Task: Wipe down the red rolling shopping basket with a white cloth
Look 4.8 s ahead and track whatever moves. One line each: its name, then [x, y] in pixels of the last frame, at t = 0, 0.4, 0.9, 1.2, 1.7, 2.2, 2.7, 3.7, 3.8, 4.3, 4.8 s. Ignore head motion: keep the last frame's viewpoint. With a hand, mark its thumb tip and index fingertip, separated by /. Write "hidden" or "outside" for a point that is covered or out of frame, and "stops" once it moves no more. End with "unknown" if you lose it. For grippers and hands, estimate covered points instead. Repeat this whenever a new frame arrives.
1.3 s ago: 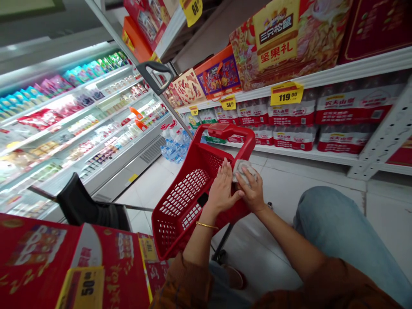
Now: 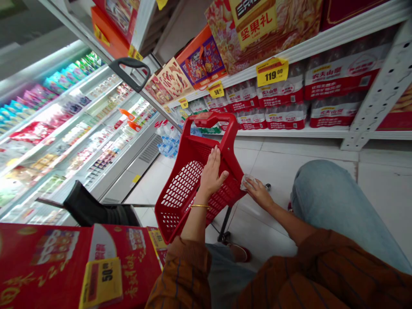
white cloth: [245, 183] [233, 165] [232, 160] [237, 169] [240, 174] [241, 176] [246, 180] [225, 133] [226, 132] [233, 114] [232, 122]
red rolling shopping basket: [196, 180] [197, 182] [197, 183] [196, 183] [197, 182] [197, 182] [197, 181] [200, 188] [200, 188] [200, 187] [199, 183]
right hand: [248, 187]/[242, 183] [236, 177]/[229, 170] [231, 171]/[225, 165] [235, 178]/[229, 173] [239, 183]/[232, 178] [244, 184]/[236, 179] [251, 187]/[244, 179] [229, 149]/[220, 142] [228, 146]/[221, 139] [230, 124]/[232, 129] [230, 130]/[233, 131]

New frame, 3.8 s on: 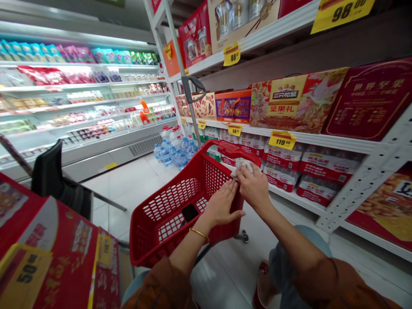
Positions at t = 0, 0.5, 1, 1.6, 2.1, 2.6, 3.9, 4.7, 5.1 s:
white cloth: [243, 167] [254, 156] [251, 162] [248, 168] [245, 173] [243, 175] [253, 167] [244, 177] [248, 173]
red rolling shopping basket: [191, 206] [190, 204] [191, 201] [189, 198] [190, 199] [193, 196] [188, 199] stops
left hand: [247, 214]/[237, 184] [246, 218]/[238, 185] [239, 222]/[235, 187] [225, 227]/[225, 191] [233, 209]/[228, 179] [239, 205]/[238, 183] [238, 211]/[237, 185] [238, 217]/[235, 190] [237, 217]/[236, 189]
right hand: [240, 179]/[235, 171] [249, 163]/[248, 167] [248, 167]/[248, 169] [241, 176]/[243, 178] [243, 182]/[243, 179] [234, 188]/[231, 177] [250, 170]/[249, 165] [236, 188]/[234, 182] [240, 181]/[241, 177]

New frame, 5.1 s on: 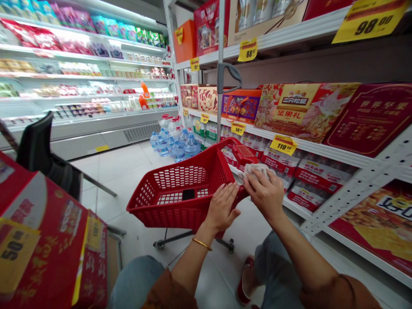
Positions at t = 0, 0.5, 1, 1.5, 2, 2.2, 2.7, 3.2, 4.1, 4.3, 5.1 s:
white cloth: [255, 172] [262, 172] [260, 169] [251, 175] [260, 170] [262, 171] [251, 176] [253, 175] [262, 166] [257, 170] [256, 171]
right hand: [247, 179]/[247, 175] [256, 168]/[256, 167] [252, 179]/[250, 172] [242, 186]/[240, 180] [253, 175]/[252, 173] [259, 171]/[257, 168] [244, 188]/[241, 181] [245, 182]/[242, 179] [262, 166]/[261, 165] [250, 181]/[248, 174] [250, 179]/[250, 175]

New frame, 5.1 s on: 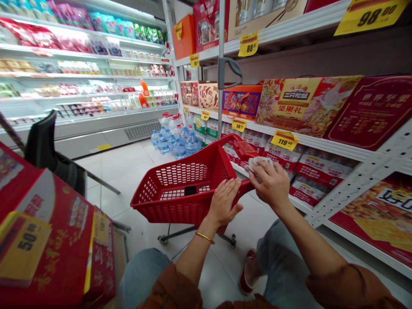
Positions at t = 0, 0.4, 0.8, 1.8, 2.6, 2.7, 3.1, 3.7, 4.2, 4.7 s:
white cloth: [258, 165] [260, 160] [258, 161] [249, 178] [238, 183] [238, 183] [232, 179] [239, 166] [245, 161] [242, 167]
red rolling shopping basket: [192, 187] [194, 186] [198, 185] [203, 183] [207, 179] stops
left hand: [244, 208]/[242, 181] [243, 207]/[242, 181] [241, 205]/[241, 183] [214, 212]/[219, 182] [246, 219]/[226, 177] [245, 217]/[226, 177] [240, 215]/[219, 177] [236, 206]/[227, 178] [233, 208]/[226, 180] [227, 211]/[220, 183]
right hand: [251, 172]/[252, 169] [258, 164]/[256, 161] [257, 169]/[253, 167] [242, 187]/[240, 183] [233, 198]/[230, 190] [233, 197]/[230, 192] [227, 194]/[225, 185] [237, 174]/[234, 171] [241, 163]/[240, 161] [237, 170]/[237, 168]

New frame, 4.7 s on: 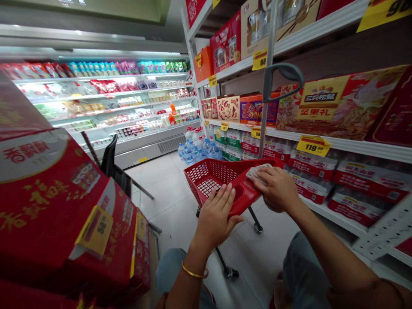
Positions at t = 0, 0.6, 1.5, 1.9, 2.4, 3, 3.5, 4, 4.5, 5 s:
white cloth: [259, 175] [245, 173] [252, 174] [264, 172] [246, 177] [263, 172] [260, 172] [253, 176] [259, 173] [270, 172]
red rolling shopping basket: [223, 183] [222, 184] [229, 181] [221, 183] [224, 183] [221, 183] [216, 187] stops
left hand: [243, 216]/[236, 190] [261, 212]/[240, 177] [258, 226]/[247, 185] [270, 225]/[248, 186] [266, 224]/[243, 187] [272, 225]/[251, 186] [281, 228]/[251, 186] [281, 229]/[253, 188] [276, 229]/[254, 190] [274, 231]/[253, 191]
right hand: [253, 178]/[254, 177] [238, 185]/[235, 178] [245, 178]/[246, 174] [255, 169]/[253, 167] [241, 180]/[241, 179] [252, 166]/[253, 169] [251, 170]/[248, 167] [251, 182]/[243, 176] [254, 171]/[250, 172] [260, 164]/[258, 164]

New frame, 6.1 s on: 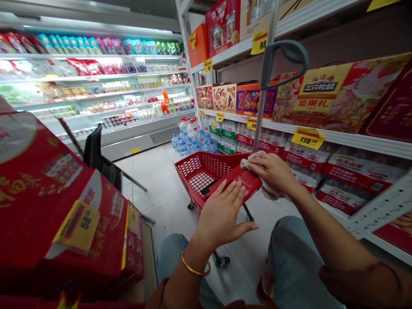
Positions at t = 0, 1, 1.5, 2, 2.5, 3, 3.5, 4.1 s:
white cloth: [257, 168] [240, 172] [252, 169] [242, 170] [235, 171] [238, 167] [234, 171] [230, 175]
red rolling shopping basket: [214, 179] [221, 178] [224, 176] [223, 183] [222, 183] [222, 181] [218, 182] [222, 181]
left hand: [262, 229]/[245, 190] [247, 222]/[240, 193] [236, 210]/[236, 191] [220, 205]/[227, 191] [219, 204]/[225, 192] [217, 204]/[224, 191] [218, 203]/[226, 192] [215, 209]/[224, 195]
right hand: [249, 164]/[246, 163] [235, 177]/[233, 174] [249, 163]/[245, 162] [237, 171]/[234, 167] [230, 171]/[231, 173] [231, 192]/[226, 169] unknown

